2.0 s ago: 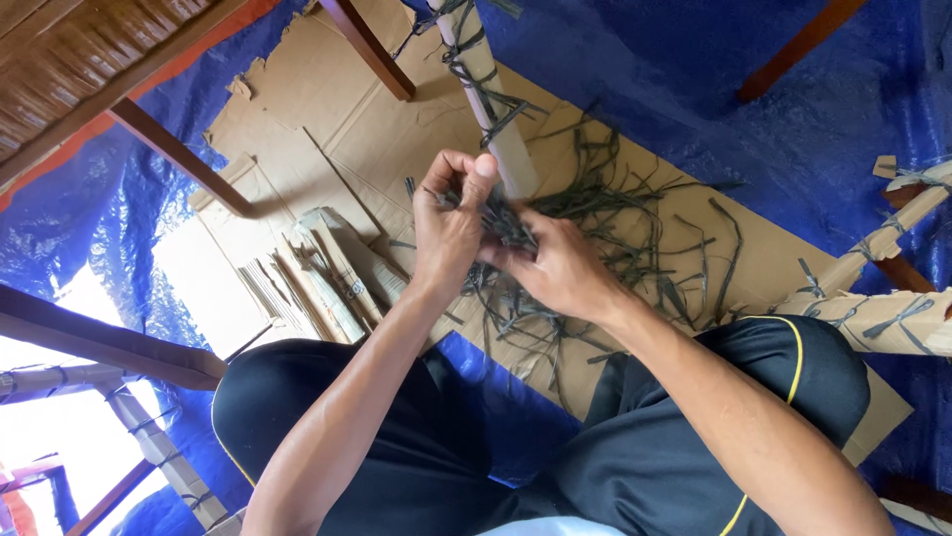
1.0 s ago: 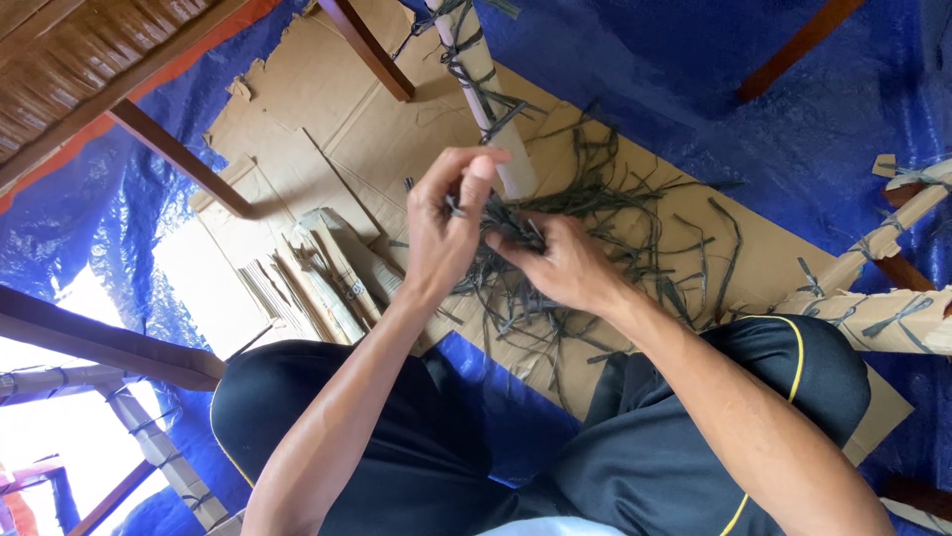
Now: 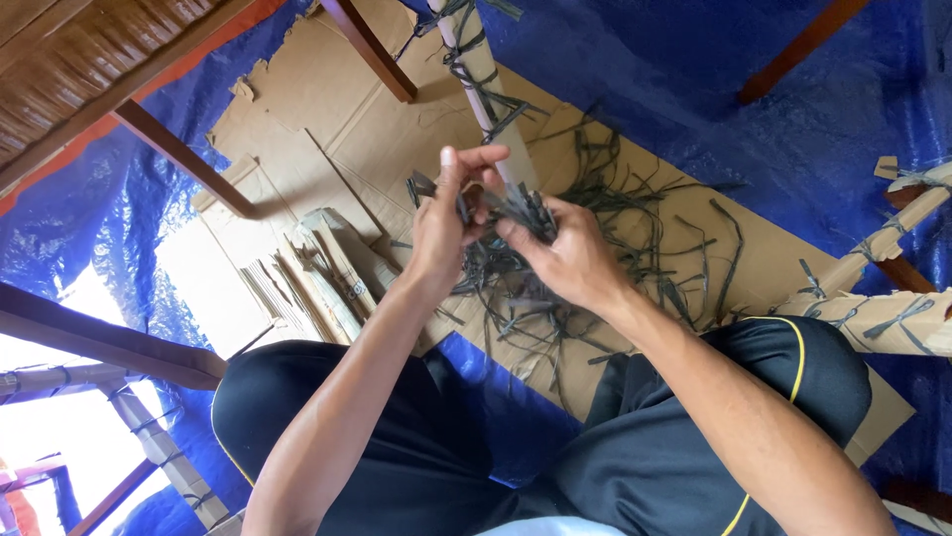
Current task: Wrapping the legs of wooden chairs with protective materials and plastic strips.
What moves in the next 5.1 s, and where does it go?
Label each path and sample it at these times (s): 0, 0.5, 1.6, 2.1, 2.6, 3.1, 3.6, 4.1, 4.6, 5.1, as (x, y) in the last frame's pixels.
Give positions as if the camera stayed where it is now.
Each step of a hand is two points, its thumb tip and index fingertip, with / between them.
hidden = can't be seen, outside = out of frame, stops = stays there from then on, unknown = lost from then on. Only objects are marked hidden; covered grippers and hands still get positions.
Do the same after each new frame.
bundle of dark grey plastic strips: (533, 217) (544, 213) (525, 232) (574, 203) (633, 177) (835, 208) (936, 266) (932, 271) (907, 246) (902, 225)
tangled pile of dark plastic strips: (558, 256) (558, 256) (558, 256) (558, 256) (558, 256) (558, 256) (671, 191) (607, 226) (599, 205) (555, 243)
left hand: (445, 151)/(502, 156) (470, 157)/(493, 143) (495, 189)/(504, 196) (518, 206)/(528, 208) (588, 153)/(610, 132) (624, 328)/(634, 301) (670, 323)/(694, 289) (624, 293)/(644, 289) (611, 228)/(596, 182) (584, 256)/(573, 237)
right hand: (501, 225)/(499, 214) (506, 224)/(507, 236) (506, 265)/(504, 271) (536, 196)/(527, 197) (606, 156)/(583, 174) (783, 175)/(794, 194) (887, 242)/(913, 247) (876, 252)/(906, 247) (859, 229)/(889, 223) (852, 210)/(871, 206)

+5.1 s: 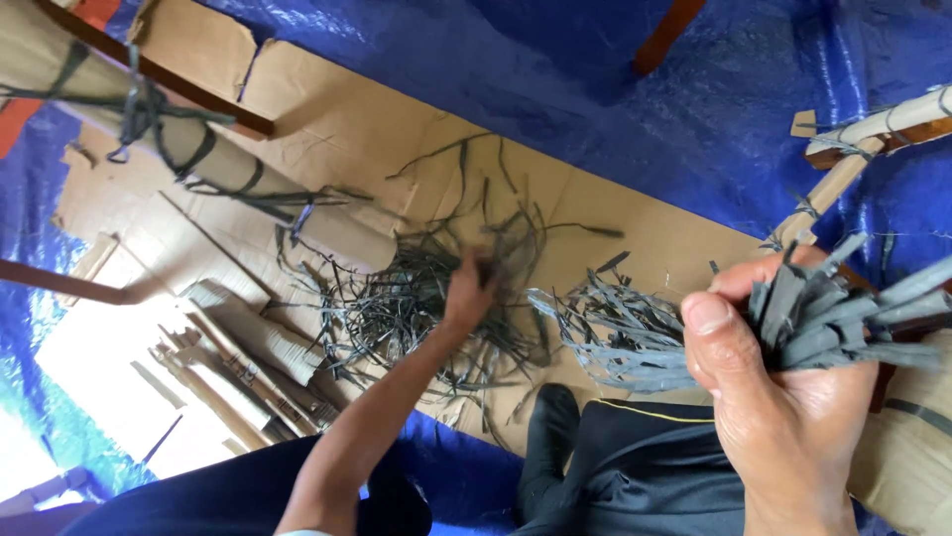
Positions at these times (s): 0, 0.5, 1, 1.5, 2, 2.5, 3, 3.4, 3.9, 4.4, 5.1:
bundle of dark grey plastic strips: (766, 328) (620, 318) (492, 275) (506, 242) (589, 240) (411, 330) (431, 280) (479, 256) (451, 261) (409, 273) (365, 311)
tangled pile of dark plastic strips: (424, 305) (392, 385) outside stops
left hand: (498, 272)/(483, 251) (386, 289)/(401, 283) (378, 373)/(392, 364) (373, 362)/(389, 353) (259, 299)/(285, 283) (291, 338)/(322, 321) (350, 396)/(373, 380) (335, 349)/(355, 338) (291, 316)/(309, 305) (316, 337)/(362, 315) (309, 341)/(369, 354)
right hand: (701, 304)/(727, 293) (553, 263)/(580, 339) (474, 216)/(431, 205) (503, 158)/(461, 172) (619, 142)/(551, 178) (361, 300)/(346, 333) (410, 235)/(368, 240) (470, 179)/(441, 204) (395, 245)/(405, 262) (371, 258)/(378, 288) (295, 348)/(319, 353)

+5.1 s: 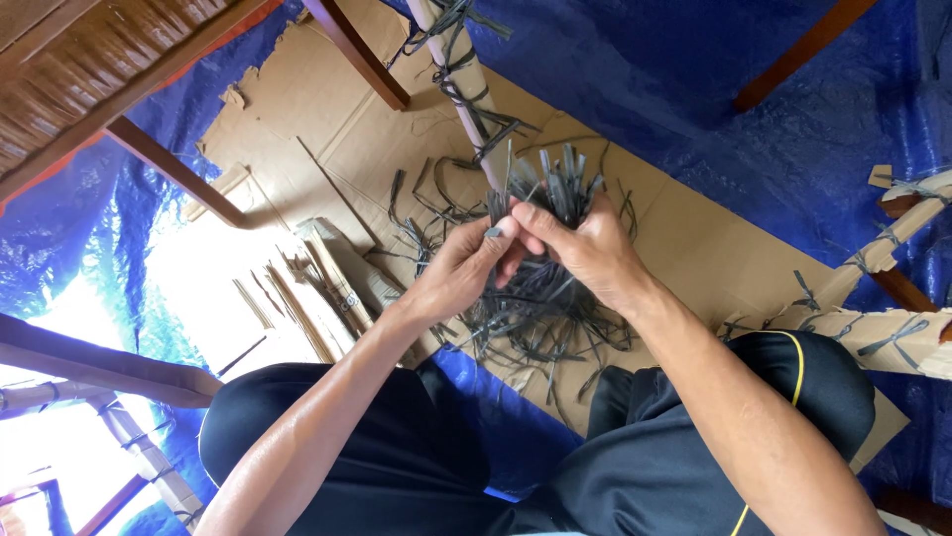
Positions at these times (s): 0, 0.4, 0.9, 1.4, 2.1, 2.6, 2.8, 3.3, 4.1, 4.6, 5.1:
bundle of dark grey plastic strips: (565, 205) (574, 201) (563, 205) (566, 194) (582, 191) (686, 171) (706, 163) (705, 149) (647, 158) (537, 203) (584, 193)
left hand: (512, 224)/(537, 253) (507, 220)/(540, 244) (502, 219)/(528, 248) (507, 221)/(537, 250) (533, 235)/(537, 234) (434, 167)/(434, 180) (401, 158)/(400, 171) (400, 151)/(399, 160) (380, 142)/(426, 159) (488, 159)/(533, 133) (579, 253)/(562, 157)
right hand: (523, 213)/(524, 230) (528, 205)/(526, 221) (520, 214)/(514, 222) (539, 191)/(522, 219) (563, 175)/(548, 207) (688, 130)/(657, 154) (737, 105)/(698, 140) (659, 121)/(669, 155) (619, 136)/(606, 172) (499, 235)/(504, 228) (576, 205)/(559, 207)

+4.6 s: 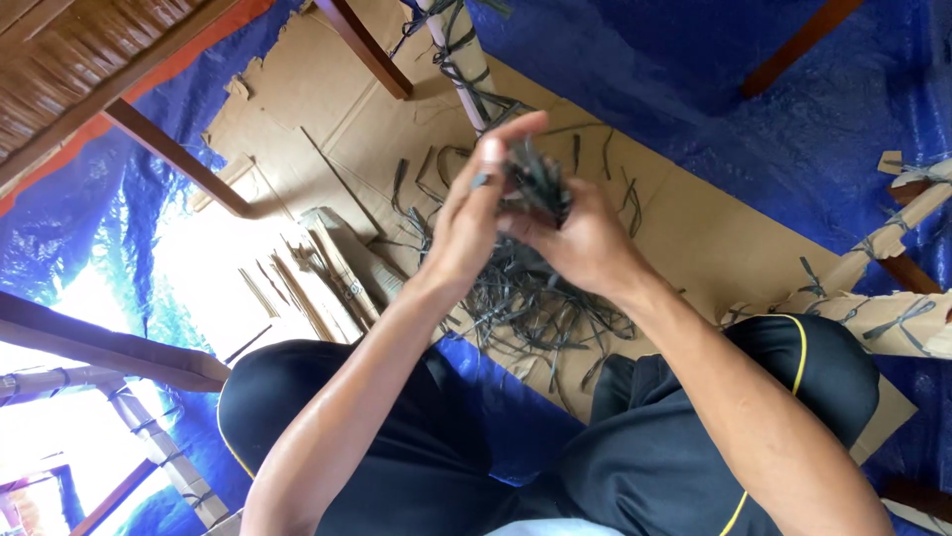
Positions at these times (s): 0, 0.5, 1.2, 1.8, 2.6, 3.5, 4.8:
bundle of dark grey plastic strips: (540, 191) (586, 180) (882, 179) (816, 159) (583, 203) (609, 200) (676, 173)
tangled pile of dark plastic strips: (524, 283) (524, 283) (532, 280) (544, 268) stops
left hand: (491, 146)/(535, 121) (582, 239)/(564, 145) (543, 298)/(545, 261) (549, 249)/(545, 229) (548, 204)/(549, 191) (542, 172)/(550, 162) (464, 131)/(481, 148)
right hand: (502, 222)/(506, 216) (579, 190)/(561, 194) (846, 122)/(877, 195) (762, 129)/(791, 183) (555, 222)/(557, 214) (568, 206)/(565, 220) (656, 152)/(634, 185)

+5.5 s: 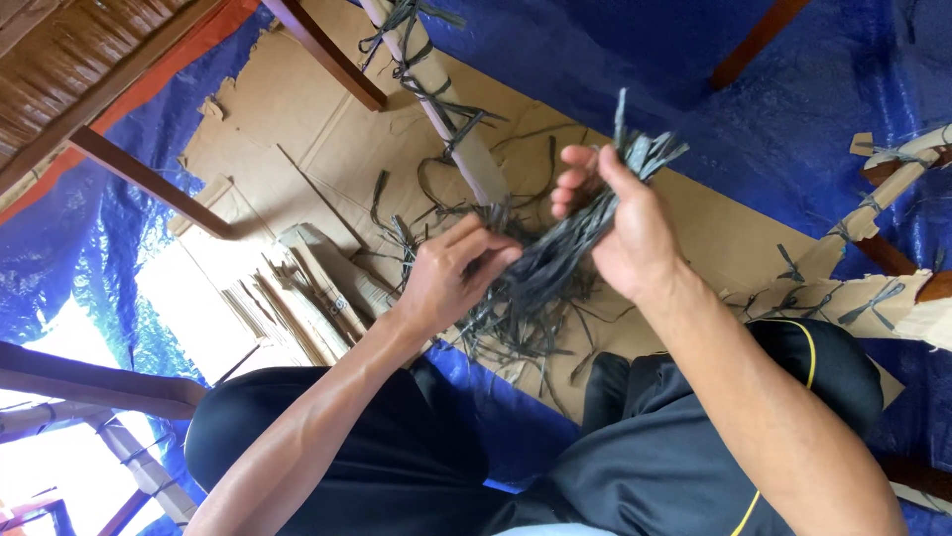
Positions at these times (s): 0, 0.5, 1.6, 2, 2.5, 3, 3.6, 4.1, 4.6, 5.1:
bundle of dark grey plastic strips: (602, 205) (622, 192) (604, 201) (628, 177) (554, 199) (547, 198) (554, 198) (563, 185) (539, 205) (526, 219)
left hand: (515, 254)/(509, 245) (489, 239)/(485, 236) (501, 262)/(492, 261) (439, 214)/(453, 192) (458, 196)/(473, 171) (445, 171)/(453, 144) (438, 172)/(434, 140) (422, 166)/(417, 135) (481, 193)/(486, 177) (483, 193)/(489, 167)
right hand: (606, 147)/(569, 160) (608, 152)/(583, 168) (605, 140)/(577, 155) (626, 128)/(601, 161) (513, 206)/(522, 217) (506, 204)/(511, 221) (515, 194)/(509, 221) (532, 182)/(522, 209) (507, 212)/(512, 233) (495, 233)/(512, 250)

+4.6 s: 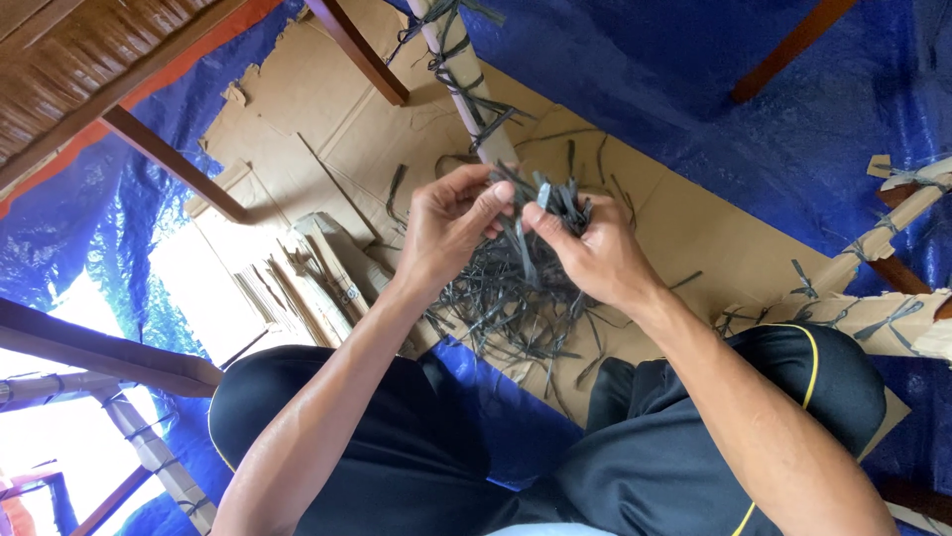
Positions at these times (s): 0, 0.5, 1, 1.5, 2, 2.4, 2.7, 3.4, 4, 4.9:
bundle of dark grey plastic strips: (559, 208) (547, 221) (549, 224) (539, 231) (539, 230) (539, 228) (538, 232) (531, 233) (539, 216) (542, 214)
left hand: (502, 193)/(508, 178) (507, 193)/(513, 168) (502, 196)/(505, 158) (511, 205)/(518, 206) (513, 214)/(517, 218) (513, 210)/(518, 187) (516, 221)/(515, 229) (546, 255)/(546, 233) (526, 213)/(522, 198) (507, 175)/(542, 150)
right hand: (529, 213)/(530, 234) (515, 233)/(529, 252) (521, 234)/(533, 253) (509, 245)/(506, 234) (519, 249)/(510, 234) (530, 247)/(527, 255) (518, 247)/(514, 252) (543, 243)/(533, 228) (528, 228)/(541, 240) (523, 230)/(527, 241)

